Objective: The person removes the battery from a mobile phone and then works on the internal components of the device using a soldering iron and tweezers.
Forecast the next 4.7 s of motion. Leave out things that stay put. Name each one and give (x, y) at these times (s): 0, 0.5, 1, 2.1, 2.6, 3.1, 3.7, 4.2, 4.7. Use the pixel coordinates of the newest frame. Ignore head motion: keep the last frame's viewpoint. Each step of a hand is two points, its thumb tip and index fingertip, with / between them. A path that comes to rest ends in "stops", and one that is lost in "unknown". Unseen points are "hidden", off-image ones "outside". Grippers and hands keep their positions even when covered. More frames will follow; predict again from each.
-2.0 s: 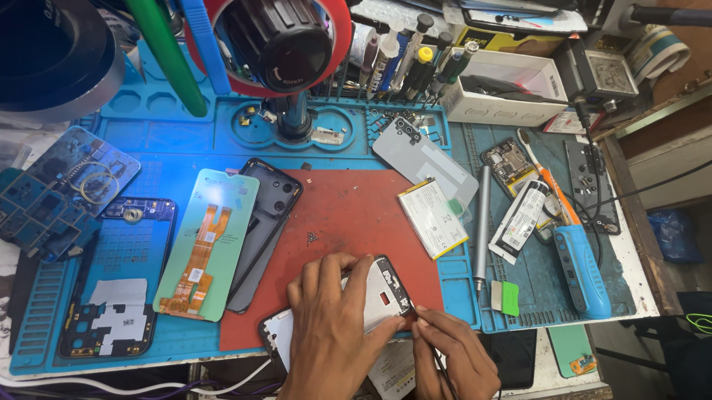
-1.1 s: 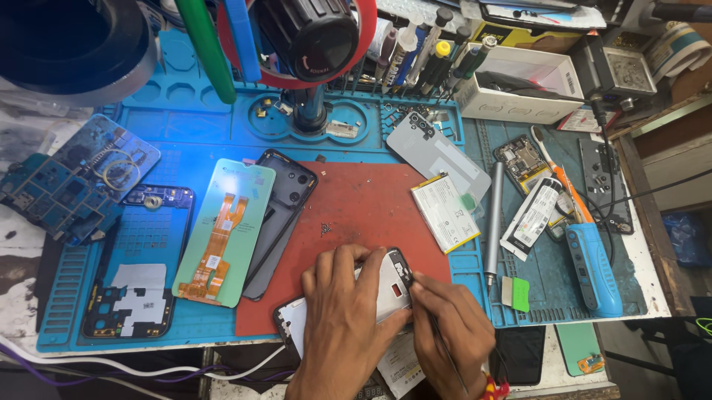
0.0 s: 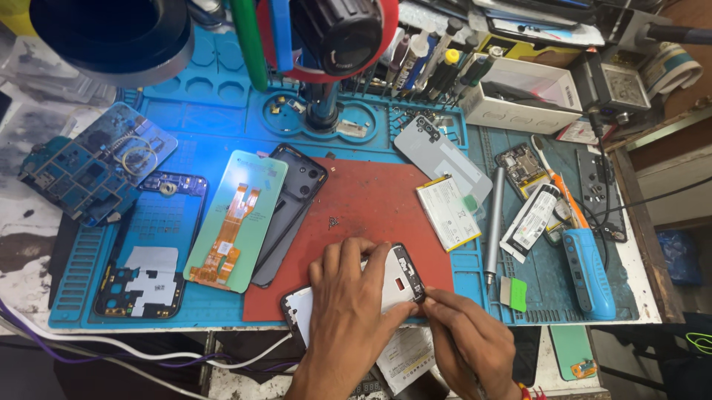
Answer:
black metal tweezers: (458, 353) (449, 321) (446, 313) (446, 341) (434, 326) (439, 323) (439, 314) (447, 325) (440, 317)
right hand: (429, 303)/(429, 299) (424, 289)/(424, 281) (421, 279)/(419, 270) (425, 295)/(424, 285) (417, 290)/(415, 275) (421, 285)/(418, 275) (416, 277)/(416, 268) (418, 281)/(425, 278) (418, 275)/(420, 270)

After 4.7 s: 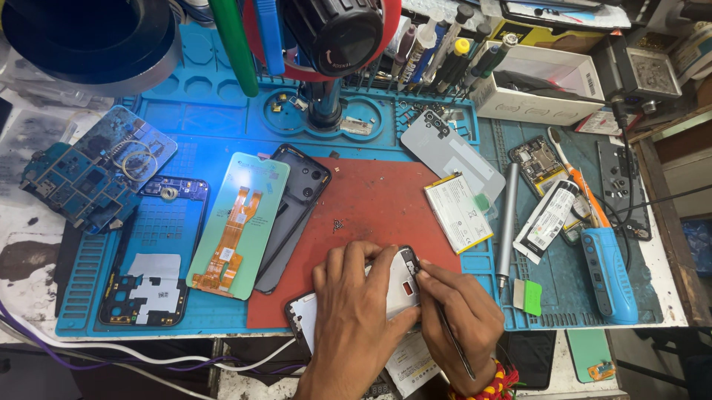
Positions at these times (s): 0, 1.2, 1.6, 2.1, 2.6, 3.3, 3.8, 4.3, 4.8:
black metal tweezers: (446, 326) (457, 325) (452, 329) (444, 325) (448, 312) (452, 283) (441, 296) (448, 297) (441, 307)
left hand: (415, 315)/(392, 248) (419, 315)/(393, 247) (417, 316)/(392, 248) (414, 314)/(391, 247) (413, 318)/(391, 245) (418, 320)/(392, 248) (414, 312)/(384, 240) stops
right hand: (423, 280)/(425, 277) (427, 282)/(432, 277) (421, 282)/(429, 279) (420, 279)/(423, 275) (421, 274)/(420, 265) (416, 267)/(414, 258) (418, 264)/(420, 260) (410, 270)/(409, 262) (414, 264)/(420, 262)

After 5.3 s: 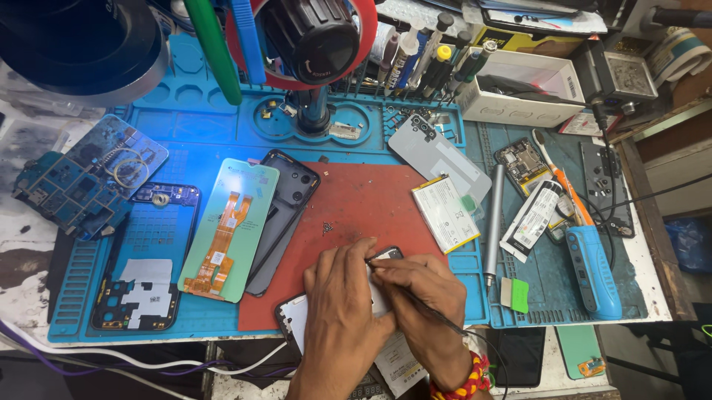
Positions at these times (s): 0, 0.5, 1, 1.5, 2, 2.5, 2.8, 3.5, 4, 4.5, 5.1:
phone mid-frame with silver plate and black rim: (346, 303) (351, 304) (353, 304) (358, 307) (358, 307) (360, 305) (382, 320) (396, 308) stops
black metal tweezers: (421, 302) (459, 288) (482, 321) (506, 306) (452, 368) (417, 341) (466, 347) (433, 287) (446, 296) (413, 291) (408, 303)
left hand: (395, 303)/(371, 239) (411, 312)/(373, 238) (408, 320)/(405, 317) (392, 309)/(382, 299) (394, 241)/(389, 239) (313, 306)/(300, 319) (314, 323)/(297, 314) (367, 331)/(339, 284) (361, 296)/(331, 262) (355, 303)/(331, 282) (354, 302)/(332, 281)
right hand: (383, 277)/(384, 270) (425, 267)/(430, 260) (440, 319)/(443, 313) (472, 291)/(471, 278) (431, 356)/(429, 334) (373, 332)/(410, 311) (414, 333)/(439, 295) (415, 290)/(402, 273) (410, 275)/(394, 246) (385, 288)/(369, 252) (372, 296)/(361, 285)

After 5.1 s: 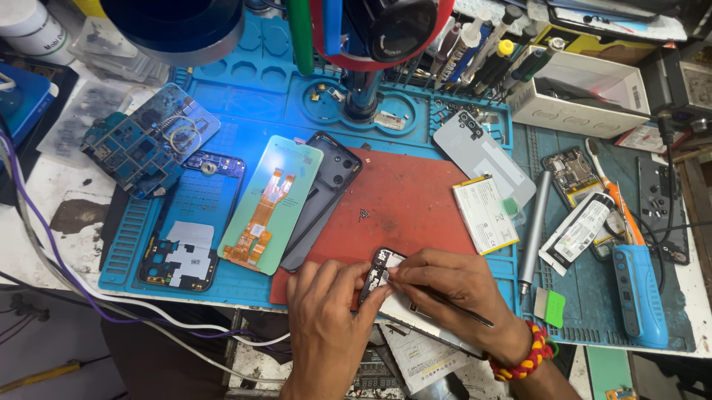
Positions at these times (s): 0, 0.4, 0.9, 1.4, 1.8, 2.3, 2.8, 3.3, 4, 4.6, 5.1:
black metal tweezers: (442, 299) (443, 303) (444, 281) (444, 254) (444, 266) (437, 296) (443, 280) (436, 295) (439, 281) (435, 286) (441, 276)
right hand: (405, 288)/(396, 275) (405, 295)/(396, 282) (404, 284)/(398, 272) (410, 264)/(398, 263) (402, 260)/(400, 258) (400, 267)/(398, 262) (397, 271)/(393, 267) (398, 265)/(398, 262) (400, 267)/(392, 263) (393, 275)/(390, 271) (398, 263)/(391, 259)

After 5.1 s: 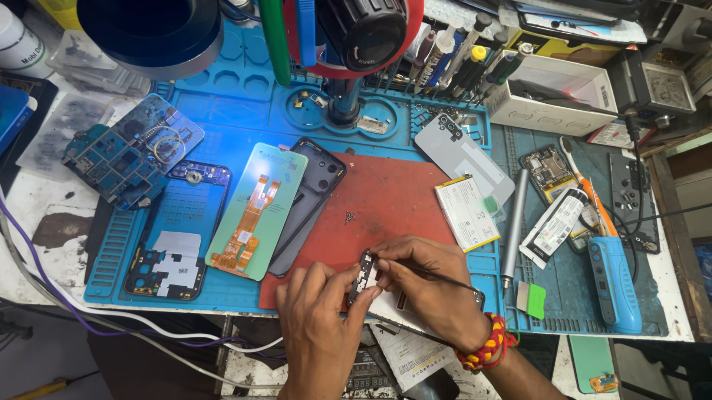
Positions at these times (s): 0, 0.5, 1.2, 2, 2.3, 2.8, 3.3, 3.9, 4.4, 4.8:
phone mid-frame with silver plate and black rim: (415, 297) (416, 300) (416, 303) (420, 310) (422, 288) (416, 283) stops
black metal tweezers: (426, 273) (425, 283) (477, 360) (531, 370) (451, 354) (412, 331) (414, 326) (423, 319) (417, 319) (423, 320)
left hand: (375, 292)/(357, 270) (375, 294)/(357, 276) (384, 354)/(387, 328) (380, 337)/(380, 235) (402, 335)/(354, 266) (385, 331)/(332, 266) (389, 322)/(340, 271) (390, 326)/(340, 272) (390, 329)/(343, 270) (388, 326)/(343, 276)
right hand: (385, 262)/(377, 258) (384, 266)/(380, 262) (424, 357)/(420, 350) (508, 356)/(510, 346) (414, 330)/(421, 317) (369, 301)/(371, 290) (373, 294)/(377, 289) (382, 286)/(386, 283) (373, 296)/(372, 286) (385, 283)/(390, 282)

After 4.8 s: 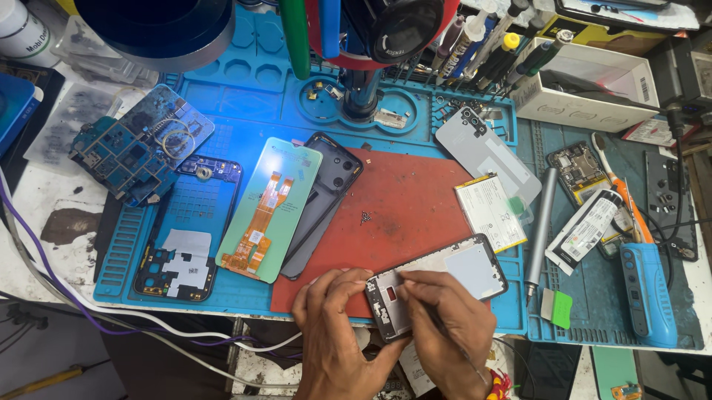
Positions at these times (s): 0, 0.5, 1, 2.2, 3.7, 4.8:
phone mid-frame with silver plate and black rim: (436, 287) (436, 288) (436, 288) (415, 307) (412, 306) (409, 304)
black metal tweezers: (443, 331) (414, 343) (444, 328) (426, 341) (464, 325) (471, 316)
left hand: (404, 333)/(359, 282) (396, 327)/(359, 279) (403, 334)/(358, 283) (382, 355)/(357, 278) stops
right hand: (403, 289)/(408, 288) (382, 301)/(389, 298) (410, 289)/(409, 284) (390, 303)/(396, 299) (426, 286)/(430, 283) (426, 284)/(432, 283)

